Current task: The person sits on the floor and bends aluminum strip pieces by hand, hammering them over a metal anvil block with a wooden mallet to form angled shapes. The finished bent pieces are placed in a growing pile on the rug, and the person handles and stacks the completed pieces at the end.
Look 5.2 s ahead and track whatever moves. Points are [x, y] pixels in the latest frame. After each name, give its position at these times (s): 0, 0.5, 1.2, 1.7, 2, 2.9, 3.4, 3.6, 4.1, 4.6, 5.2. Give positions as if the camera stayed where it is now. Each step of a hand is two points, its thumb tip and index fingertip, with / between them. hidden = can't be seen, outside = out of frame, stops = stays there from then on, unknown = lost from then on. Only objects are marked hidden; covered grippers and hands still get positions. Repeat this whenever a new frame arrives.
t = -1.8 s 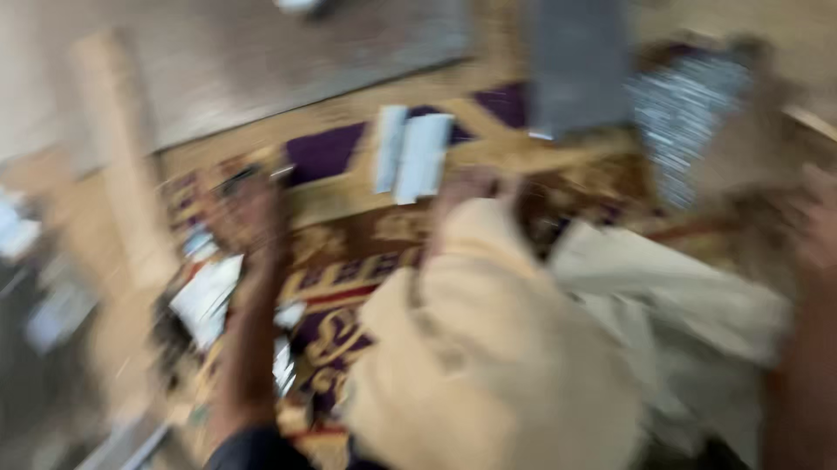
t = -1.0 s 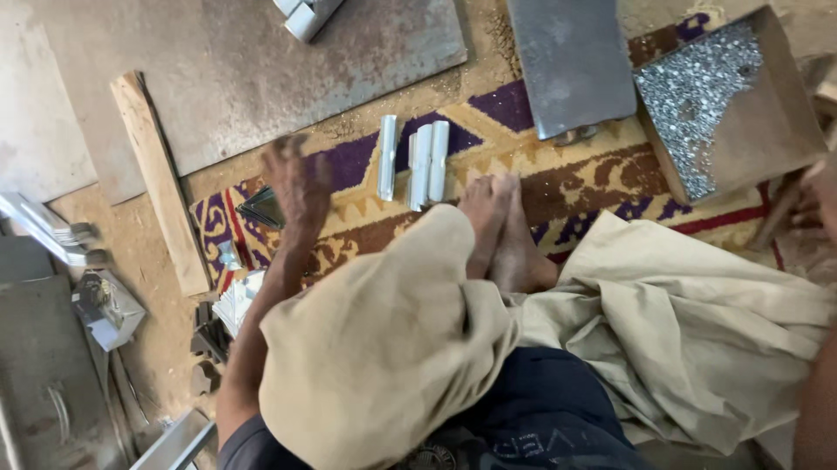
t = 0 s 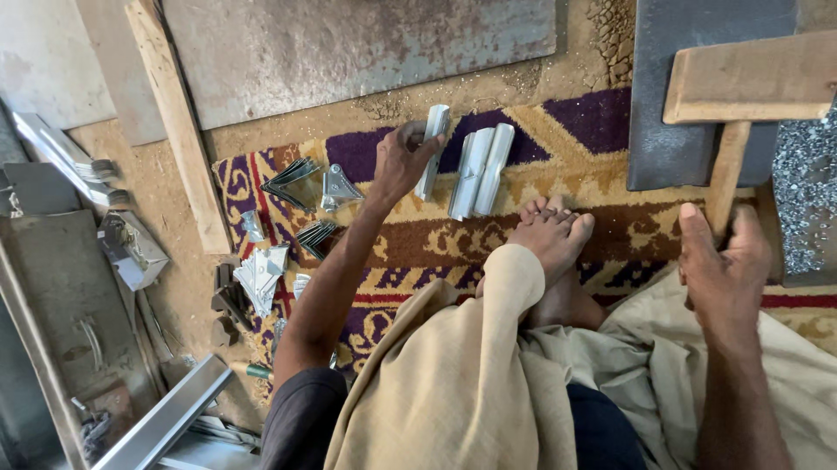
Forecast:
notched aluminum strip: [432, 151] [420, 137] [448, 149] [473, 155] [487, 175] [525, 174] [601, 179] [597, 174] [570, 178] [592, 207] [616, 154]
left hand: [440, 138]/[434, 135] [420, 127]/[411, 123] [453, 159]/[433, 144] [481, 181]/[469, 145] [486, 180]/[483, 149] [477, 171]/[471, 140] [592, 233]/[588, 149] [591, 211]/[591, 151] [569, 173]/[593, 194] [588, 185]/[618, 231] [581, 156]/[602, 132]
right hand: [690, 210]/[699, 223] [630, 222]/[652, 222] [490, 174]/[495, 167] [484, 147]/[485, 156] [505, 155]/[494, 160] [560, 145]/[544, 155] [640, 143]/[619, 140] [642, 155]/[627, 148] [645, 185]/[644, 178] [659, 171]/[657, 143] [653, 219]/[661, 205]

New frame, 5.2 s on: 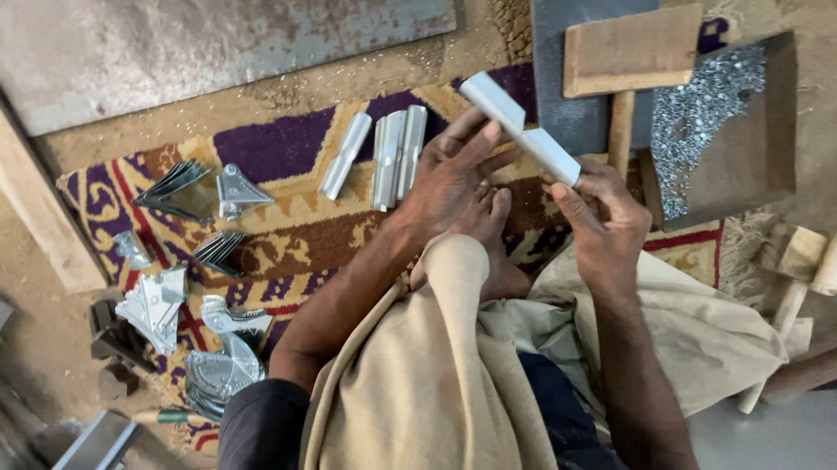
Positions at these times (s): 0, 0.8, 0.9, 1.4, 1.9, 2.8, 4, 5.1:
wooden mallet: [626, 87] [626, 87] [626, 87] [618, 84] [644, 35] outside outside [636, 99]
notched aluminum strip: [521, 131] [516, 128] [515, 124] [516, 27] [531, 31] [536, 33] [538, 44] [538, 56]
left hand: [488, 135]/[504, 110] [501, 135]/[512, 103] [508, 142]/[512, 103] [526, 60]/[516, 31] [553, 65]/[547, 75] [560, 62]/[544, 62] [565, 79]/[549, 72] [552, 1]/[541, 16]
right hand: [557, 189]/[562, 175] [518, 200]/[534, 188] [517, 196]/[532, 181] [598, 181]/[619, 171] [631, 159]/[620, 192] [621, 118]/[614, 125] [637, 126]/[628, 139] [622, 201]/[617, 223]

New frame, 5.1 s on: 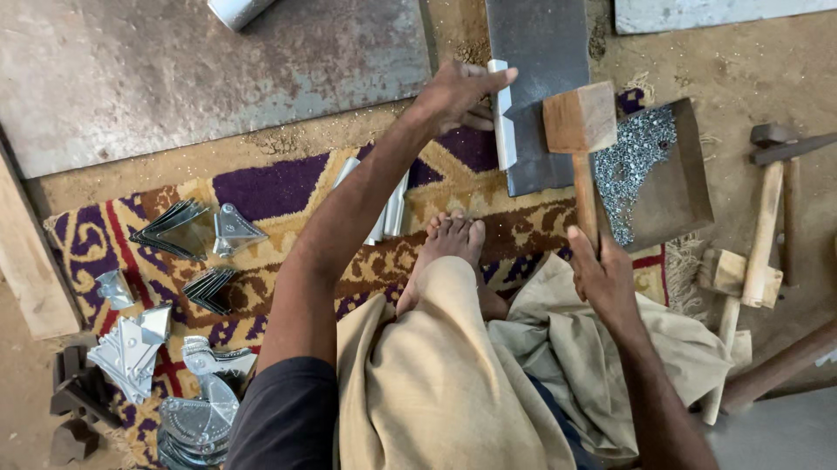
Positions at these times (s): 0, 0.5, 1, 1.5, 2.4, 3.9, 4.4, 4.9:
wooden mallet: [581, 148] [548, 155] [690, 133] [548, 172] [571, 139] stops
notched aluminum strip: [502, 114] [500, 95] [503, 107] [498, 98] [482, 141] [334, 71] stops
notched aluminum strip: [345, 172] [345, 172] [345, 172] [345, 172] [345, 172] [431, 170] [467, 167] [485, 173]
left hand: [510, 74]/[501, 86] [508, 68]/[484, 58] [507, 61]/[499, 67] [510, 60]/[496, 57] [429, 72]/[492, 79] [418, 173]/[422, 165] [457, 179]/[458, 164] [480, 211]/[471, 157]
right hand: [579, 230]/[577, 250] [590, 237]/[585, 267] [612, 231]/[603, 251] [586, 240]/[585, 251] [530, 180]/[531, 163] [467, 221]/[474, 201] [462, 217]/[470, 193] [483, 211]/[464, 203]

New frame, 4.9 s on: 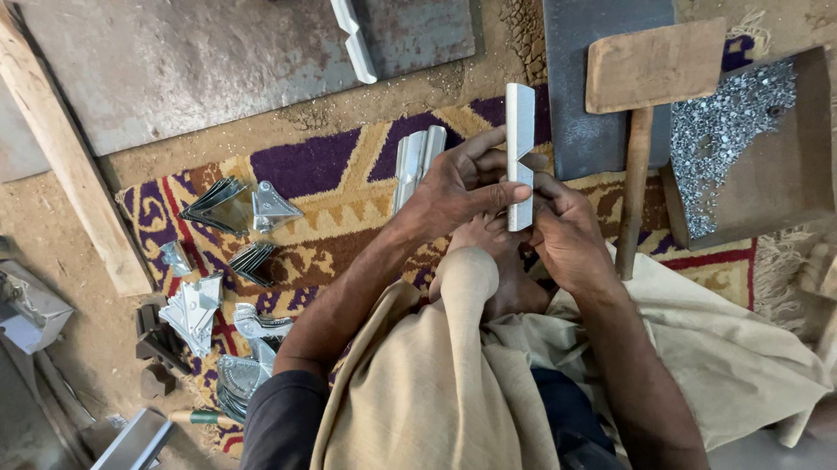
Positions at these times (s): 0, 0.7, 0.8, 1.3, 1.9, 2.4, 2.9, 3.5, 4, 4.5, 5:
notched aluminum strip: [519, 157] [523, 165] [525, 168] [507, 158] [496, 179] [461, 165] [290, 49] [294, 65] stops
notched aluminum strip: hidden hidden hidden hidden hidden hidden [404, 178] [408, 175] [460, 158] [457, 178] [462, 181]
left hand: [519, 195]/[515, 129] [527, 206]/[513, 136] [529, 208]/[515, 135] [486, 151]/[512, 132] [480, 150]/[511, 138] [446, 136]/[472, 129] [286, 48]/[264, 43] [404, 145]/[396, 138] [468, 192]/[460, 145] [470, 189]/[471, 153] [467, 189]/[470, 152]
right hand: [525, 193]/[504, 182] [525, 204]/[505, 200] [527, 206]/[506, 203] [534, 202]/[547, 182] [510, 222]/[517, 213] [489, 221]/[512, 181] [491, 224]/[501, 198] [439, 159]/[449, 150] [469, 161]/[464, 161] [483, 159]/[477, 157] [476, 165]/[469, 162]

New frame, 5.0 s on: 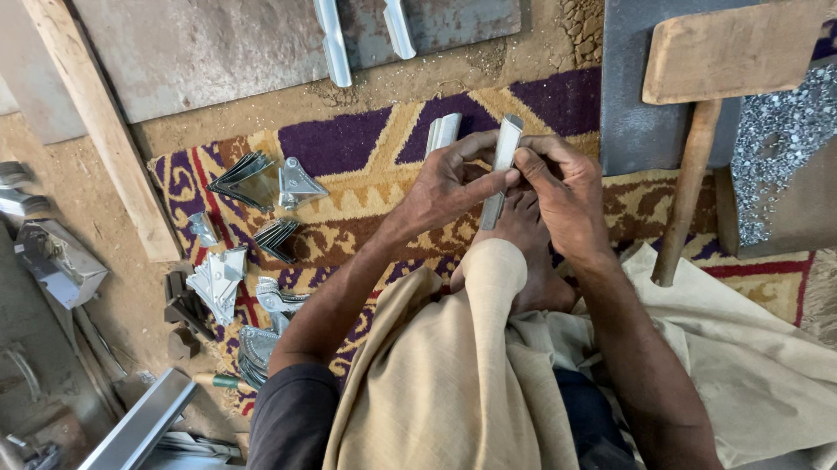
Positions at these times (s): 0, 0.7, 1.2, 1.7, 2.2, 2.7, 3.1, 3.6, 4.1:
notched aluminum strip: [501, 170] [496, 154] [494, 150] [499, 154] [493, 157] [492, 157] [521, 136] [521, 144] [520, 146]
left hand: [505, 178]/[510, 138] [486, 155]/[502, 124] [477, 118]/[514, 106] [476, 113]/[525, 102] [488, 120]/[533, 94] [487, 111]/[536, 93] [487, 123]/[533, 81] [503, 123]/[523, 103] [505, 121]/[523, 117]
right hand: [517, 153]/[510, 150] [520, 181]/[541, 154] [497, 216]/[528, 179] [493, 222]/[524, 186] [493, 230]/[524, 191] [495, 228]/[526, 190] [560, 185]/[541, 202] [556, 190]/[557, 238] [555, 196]/[536, 226]

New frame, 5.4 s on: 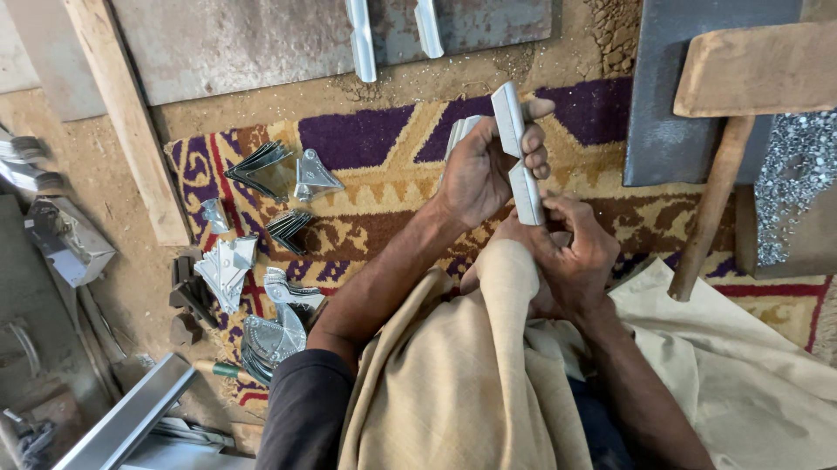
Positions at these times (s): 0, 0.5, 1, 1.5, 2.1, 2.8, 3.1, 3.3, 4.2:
wooden mallet: [743, 114] [743, 114] [743, 114] [743, 114] [743, 114] [752, 92] [781, 52] outside [703, 13]
notched aluminum strip: [519, 155] [466, 154] [532, 134] [630, 135] [624, 48] [644, 54] [648, 51] [653, 48] [650, 78]
left hand: [500, 117]/[547, 109] [455, 122]/[478, 119] [514, 119]/[524, 113] [611, 148]/[630, 106] [625, 46]/[640, 51] [665, 95]/[658, 89] [674, 92]/[663, 87] [674, 90]/[658, 92] [680, 87]/[662, 56]
right hand: [527, 220]/[551, 199] [483, 224]/[504, 191] [537, 186]/[543, 174] [670, 159]/[625, 173] [739, 230]/[767, 227] [696, 214]/[692, 224] [720, 181]/[703, 207] outside/[796, 195] [726, 166]/[728, 172]

